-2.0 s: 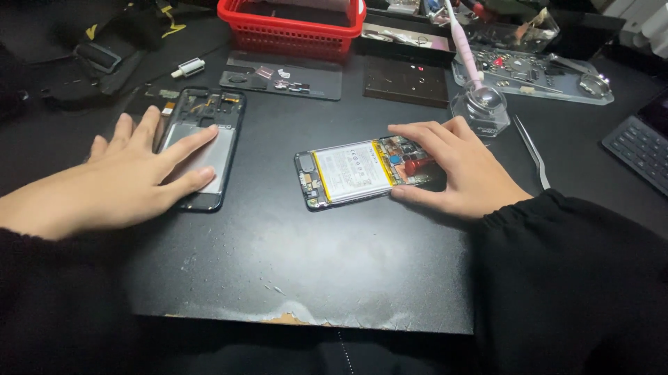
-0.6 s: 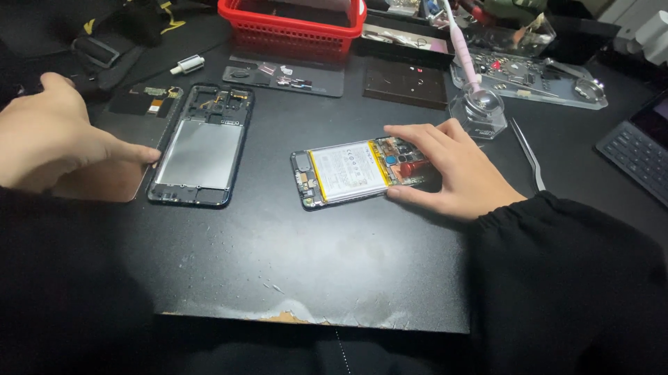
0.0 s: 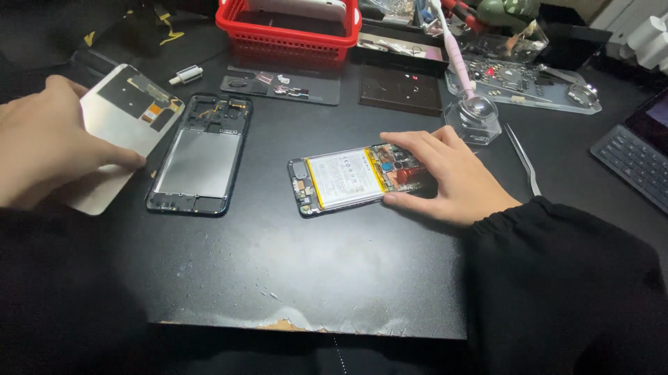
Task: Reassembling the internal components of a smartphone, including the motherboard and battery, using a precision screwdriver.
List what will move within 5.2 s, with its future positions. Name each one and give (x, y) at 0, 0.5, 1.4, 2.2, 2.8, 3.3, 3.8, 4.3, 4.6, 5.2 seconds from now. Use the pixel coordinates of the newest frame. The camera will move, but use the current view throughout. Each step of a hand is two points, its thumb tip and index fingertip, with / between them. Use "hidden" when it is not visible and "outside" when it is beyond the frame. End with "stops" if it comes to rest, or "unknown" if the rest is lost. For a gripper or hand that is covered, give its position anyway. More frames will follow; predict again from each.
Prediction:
black phone back housing: (200, 155) (200, 155) (209, 126) (194, 133) stops
open phone with battery and motherboard: (355, 177) (355, 177) (350, 173) (352, 148) (350, 149) (354, 146) (355, 145) (349, 158) stops
red precision screwdriver: (409, 176) (409, 176) (402, 172) (473, 109) (451, 93) (441, 90) (433, 103) hidden hidden hidden
blue fingerprint sensor with flex cable: (387, 167) (387, 167) (387, 167) (387, 167) (387, 167) (387, 167) (387, 167) (387, 167) (363, 159) (368, 155)
left hand: (148, 165)/(84, 105) (198, 140)/(151, 79) (242, 173)/(241, 129) (372, 177)/(376, 137) (371, 173)/(377, 133) (373, 172)/(372, 140) (382, 177)/(369, 126) (374, 195)/(361, 137) stops
right hand: (387, 201)/(382, 137) (387, 202)/(382, 137) (382, 195)/(376, 132) (506, 86)/(482, 79) (436, 89)/(472, 75) (432, 86)/(474, 56) (433, 116)/(429, 93) (381, 130)/(375, 129) (374, 141)/(372, 137) (375, 139)/(374, 136)

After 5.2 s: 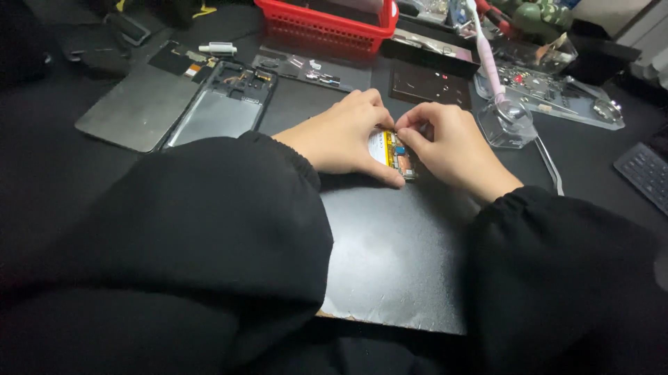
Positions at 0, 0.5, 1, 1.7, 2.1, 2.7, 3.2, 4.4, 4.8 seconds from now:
blue fingerprint sensor with flex cable: (400, 149) (397, 149) (398, 148) (397, 152) (404, 107) (383, 100) stops
left hand: (404, 192)/(388, 132) (403, 192)/(387, 132) (403, 191)/(386, 130) (403, 192)/(389, 132) (399, 190)/(381, 126) (400, 188)/(381, 133) (400, 189)/(381, 130) (396, 184)/(386, 127) (383, 182)/(369, 122)
right hand: (403, 135)/(402, 131) (402, 132)/(404, 129) (396, 134)/(396, 132) (395, 133)/(399, 136) (426, 95)/(424, 107) (400, 95)/(400, 98) (410, 88)/(412, 91) (433, 134)/(430, 129) (440, 136)/(429, 123)

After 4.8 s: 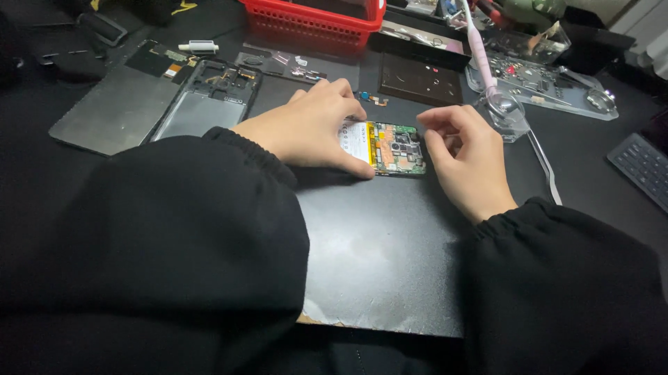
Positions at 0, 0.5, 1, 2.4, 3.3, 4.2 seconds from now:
left hand: (374, 180)/(359, 118) (377, 180)/(360, 114) (381, 178)/(370, 119) stops
right hand: (431, 131)/(420, 118) (422, 135)/(416, 129) (403, 148)/(413, 146) (396, 142)/(416, 150) (400, 148)/(410, 148) (393, 142)/(417, 154)

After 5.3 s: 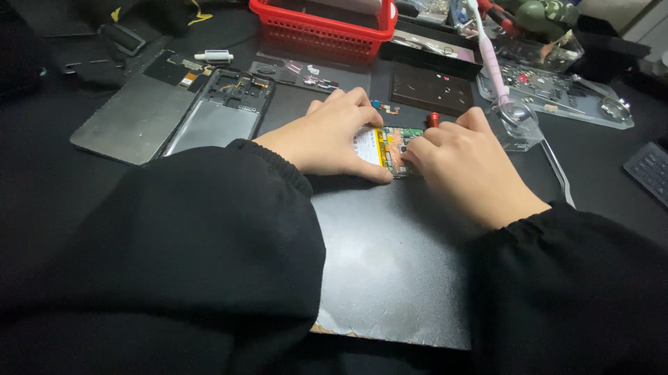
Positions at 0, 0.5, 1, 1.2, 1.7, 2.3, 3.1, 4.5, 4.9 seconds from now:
small camera module: hidden hidden hidden hidden (408, 147) (428, 125) (429, 129) (419, 138) (419, 135)
right hand: (405, 156)/(422, 161) (410, 153)/(429, 166) (415, 154)/(408, 160) (413, 153)/(411, 156) (420, 146)/(423, 146) (450, 118)/(444, 123) (445, 125)/(439, 122) (430, 134)/(425, 130) (430, 133)/(425, 129)

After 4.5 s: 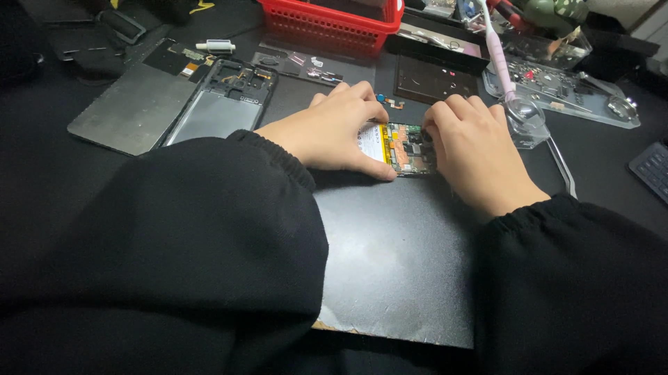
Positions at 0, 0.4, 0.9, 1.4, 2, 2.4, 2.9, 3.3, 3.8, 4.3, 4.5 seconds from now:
red precision screwdriver: (441, 111) (441, 111) (441, 111) (441, 111) (441, 111) (441, 111) (441, 111) (441, 111) (441, 111) (464, 133) (481, 162)
small camera module: (424, 133) (424, 130) (419, 121) (419, 116) (413, 104) stops
right hand: (435, 129)/(430, 125) (435, 129)/(431, 125) (435, 133)/(425, 124) (431, 134)/(422, 124) (412, 130)/(411, 113) (413, 132)/(411, 112) (415, 132)/(413, 112) (414, 132)/(414, 113) (438, 132)/(438, 86) (462, 161)/(461, 140) (460, 177)/(463, 157)

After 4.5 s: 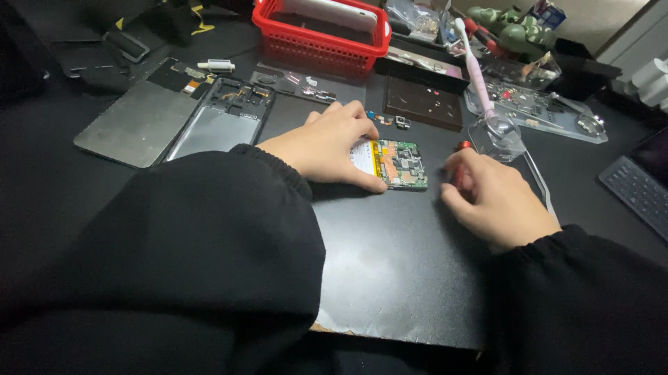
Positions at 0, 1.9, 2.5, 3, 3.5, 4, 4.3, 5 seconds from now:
red precision screwdriver: (462, 175) (465, 175) (448, 173) (512, 133) (502, 155) (445, 163) stops

